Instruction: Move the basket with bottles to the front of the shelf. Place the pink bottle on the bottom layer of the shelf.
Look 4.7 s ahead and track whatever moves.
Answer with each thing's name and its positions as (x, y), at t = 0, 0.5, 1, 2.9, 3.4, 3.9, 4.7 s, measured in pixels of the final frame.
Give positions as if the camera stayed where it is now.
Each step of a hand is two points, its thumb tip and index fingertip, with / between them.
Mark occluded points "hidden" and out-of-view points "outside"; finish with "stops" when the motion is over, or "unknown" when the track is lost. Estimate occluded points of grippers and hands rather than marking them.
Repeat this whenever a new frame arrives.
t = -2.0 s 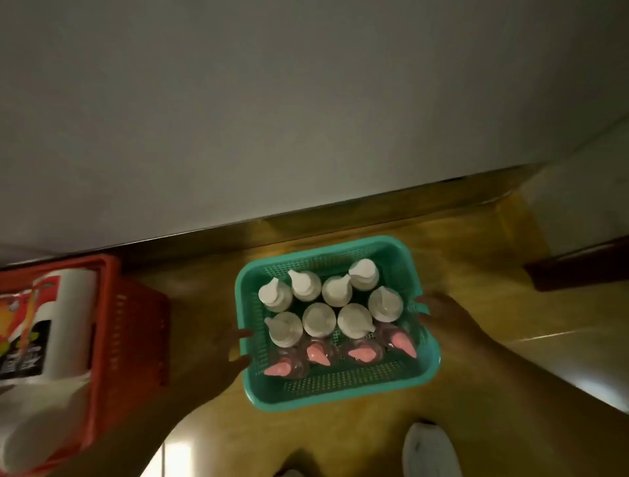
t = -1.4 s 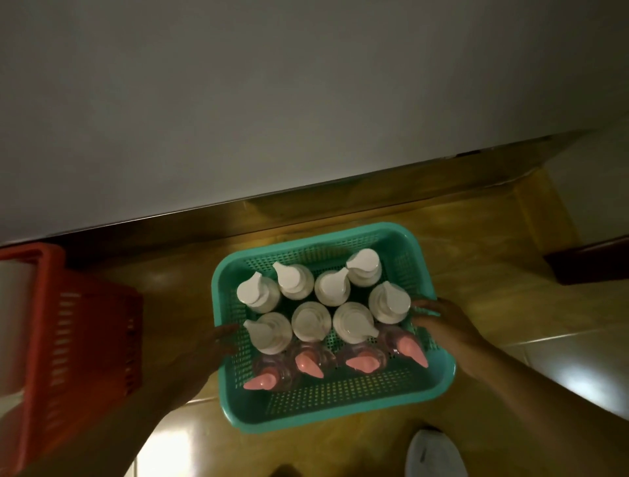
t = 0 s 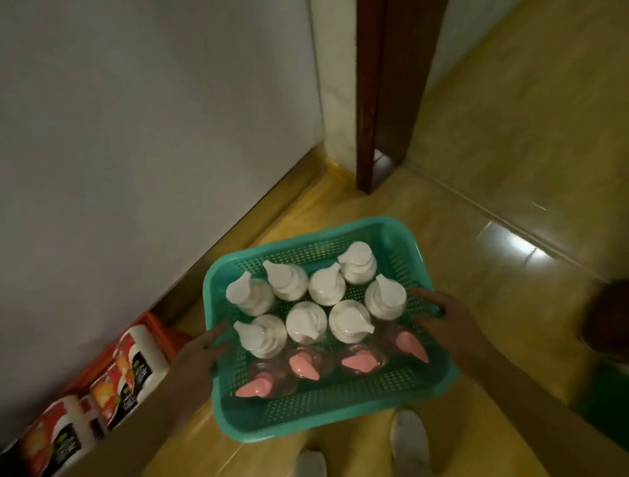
green plastic basket: (327, 328) (386, 454) outside hidden outside outside outside
pink pump bottle: (403, 341) outside outside hidden outside outside outside
pink pump bottle: (361, 359) outside outside hidden outside outside outside
pink pump bottle: (308, 363) outside outside hidden outside outside outside
pink pump bottle: (265, 381) outside outside hidden outside outside outside
white pump bottle with blue label: (385, 297) (472, 474) outside hidden outside outside outside
white pump bottle with blue label: (350, 321) (416, 467) outside hidden outside outside outside
white pump bottle with blue label: (306, 323) (368, 432) outside hidden outside stops
white pump bottle with blue label: (262, 335) (324, 428) outside hidden outside outside outside
left hand: (231, 348)/(237, 322) (288, 404)/(303, 374) outside unknown
right hand: (416, 317)/(407, 291) outside outside unknown

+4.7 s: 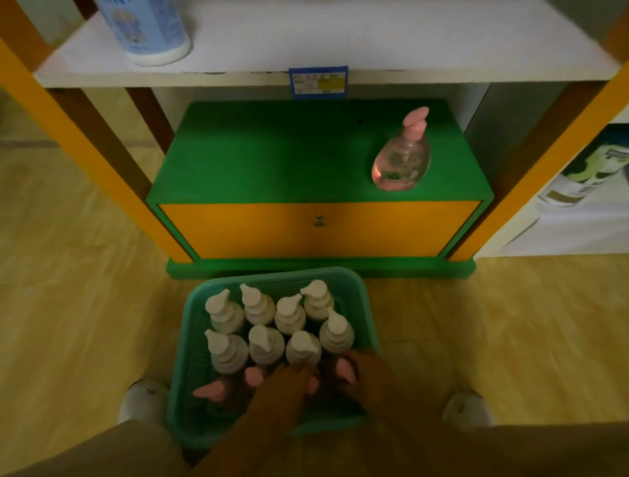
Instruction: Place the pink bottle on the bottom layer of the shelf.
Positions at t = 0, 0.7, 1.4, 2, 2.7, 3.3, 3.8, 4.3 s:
pink pump bottle: (342, 374) (387, 314) (438, 184) (467, 152) (462, 152) stops
pink pump bottle: (309, 385) (334, 349) (346, 211) (350, 221) (335, 223) (305, 222) (304, 207) (325, 155)
left hand: (310, 388)/(320, 366) (332, 329)/(346, 322) (348, 187)/(357, 157) (350, 204)/(365, 179) (340, 205)/(348, 179) (322, 184)/(328, 157) (291, 170)/(289, 119) (257, 220)/(275, 204)
right hand: (336, 383)/(341, 352) (394, 314)/(386, 301) (450, 156)/(445, 129) (488, 136)/(484, 111) (481, 127)/(510, 92) (308, 218)/(307, 175) (301, 171)/(297, 155) (320, 127)/(325, 118)

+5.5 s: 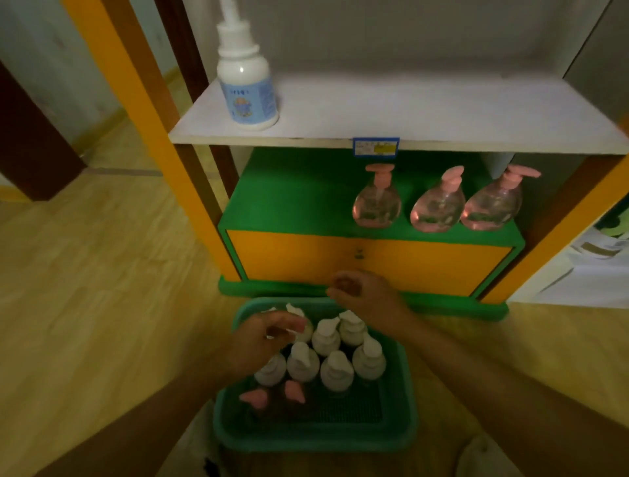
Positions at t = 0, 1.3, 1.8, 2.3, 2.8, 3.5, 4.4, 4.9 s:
pink pump bottle: (294, 396) (297, 379) (319, 229) (313, 190) (313, 196) (316, 196) (321, 194) (321, 194)
pink pump bottle: (258, 401) (257, 400) (258, 249) (234, 250) (241, 242) (244, 244) (256, 208) (260, 193)
left hand: (291, 335)/(306, 325) (260, 382)/(264, 380) (255, 234)/(258, 221) (242, 228)/(244, 215) (246, 220)/(246, 207) (249, 220)/(248, 206) (225, 191)/(219, 184) (235, 230)/(242, 227)
right hand: (328, 291)/(326, 279) (292, 366)/(296, 365) (324, 201)/(322, 191) (313, 164)/(311, 155) (311, 168)/(312, 160) (310, 171)/(323, 153) (263, 202)/(260, 200) (249, 196)/(256, 183)

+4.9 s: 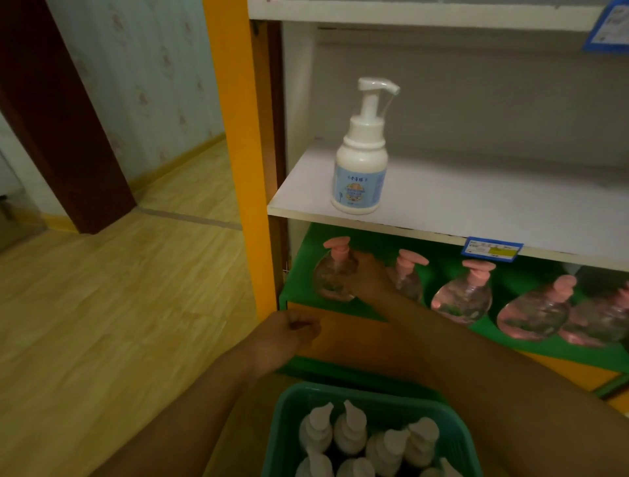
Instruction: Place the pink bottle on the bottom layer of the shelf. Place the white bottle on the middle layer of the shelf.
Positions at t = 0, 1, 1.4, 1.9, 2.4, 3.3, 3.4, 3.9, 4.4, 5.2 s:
pink pump bottle: (335, 273) (332, 273) (327, 263) stops
white pump bottle with blue label: (442, 469) (442, 469) (442, 469) (442, 469) outside (613, 349) outside (455, 175) (432, 171) (426, 171)
white pump bottle with blue label: outside outside outside outside outside (528, 345) (533, 306) (417, 268) (389, 258) (394, 271)
left hand: (321, 320)/(323, 315) (321, 320)/(324, 310) (348, 337)/(358, 328) outside outside/(415, 472) (552, 301)/(532, 251) (535, 236)/(521, 187) (433, 190)/(430, 146) (401, 175)/(399, 141) (418, 203)/(417, 166)
right hand: (327, 276)/(332, 262) (320, 276)/(330, 249) (355, 311)/(353, 284) outside/(439, 457) outside outside outside (474, 112)/(477, 113) (433, 123)/(449, 109) (462, 173)/(486, 137)

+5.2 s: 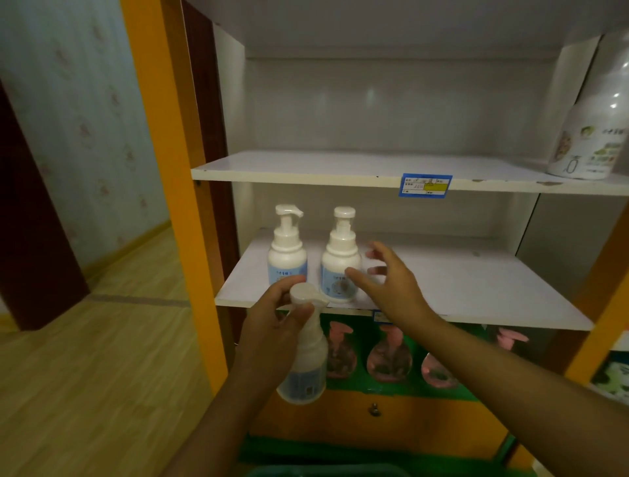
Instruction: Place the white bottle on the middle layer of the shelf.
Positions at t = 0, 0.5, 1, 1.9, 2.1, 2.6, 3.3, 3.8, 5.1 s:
white pump bottle with blue label: (304, 350) (369, 356) (415, 265) (397, 264) stops
white pump bottle with blue label: outside outside outside outside outside outside outside outside (480, 274)
white pump bottle with blue label: outside outside outside outside outside outside outside outside (380, 361)
left hand: (309, 301)/(308, 275) (369, 305)/(372, 271) (353, 306)/(369, 295) (352, 317)/(368, 304) (355, 321)/(371, 308) (343, 362)/(349, 346) outside outside (385, 318)/(376, 287)
right hand: (348, 270)/(365, 241) (360, 364)/(364, 315) (406, 266)/(416, 239) (382, 249)/(406, 248) (382, 250)/(408, 247) (397, 320)/(401, 304) outside outside (481, 238)/(485, 231)

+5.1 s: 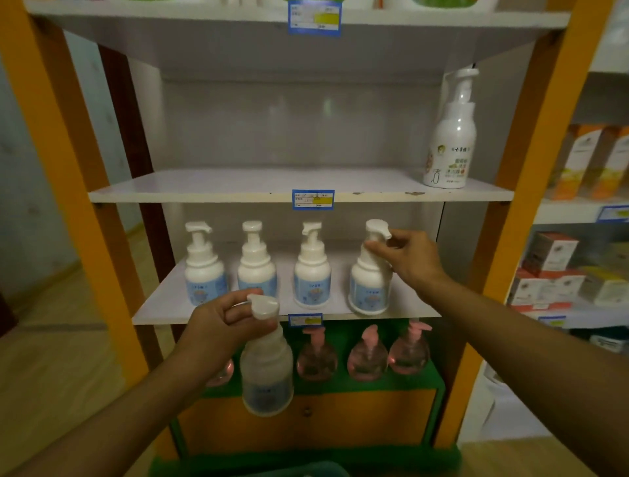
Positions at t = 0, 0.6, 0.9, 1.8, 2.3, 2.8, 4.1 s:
white pump bottle with blue label: (266, 361) (252, 365) (256, 365) (407, 306) (426, 265) (422, 267) (423, 271)
left hand: (271, 322)/(266, 294) (254, 332)/(252, 294) (260, 334)/(260, 294) (391, 286)/(379, 247) (309, 320)/(320, 312) (299, 345)/(314, 340) outside/(271, 475)
right hand: (366, 242)/(374, 236) (358, 240)/(366, 234) (360, 240)/(369, 232) (400, 292)/(403, 272) (411, 245)/(423, 239) (413, 249)/(424, 246) outside/(305, 460)

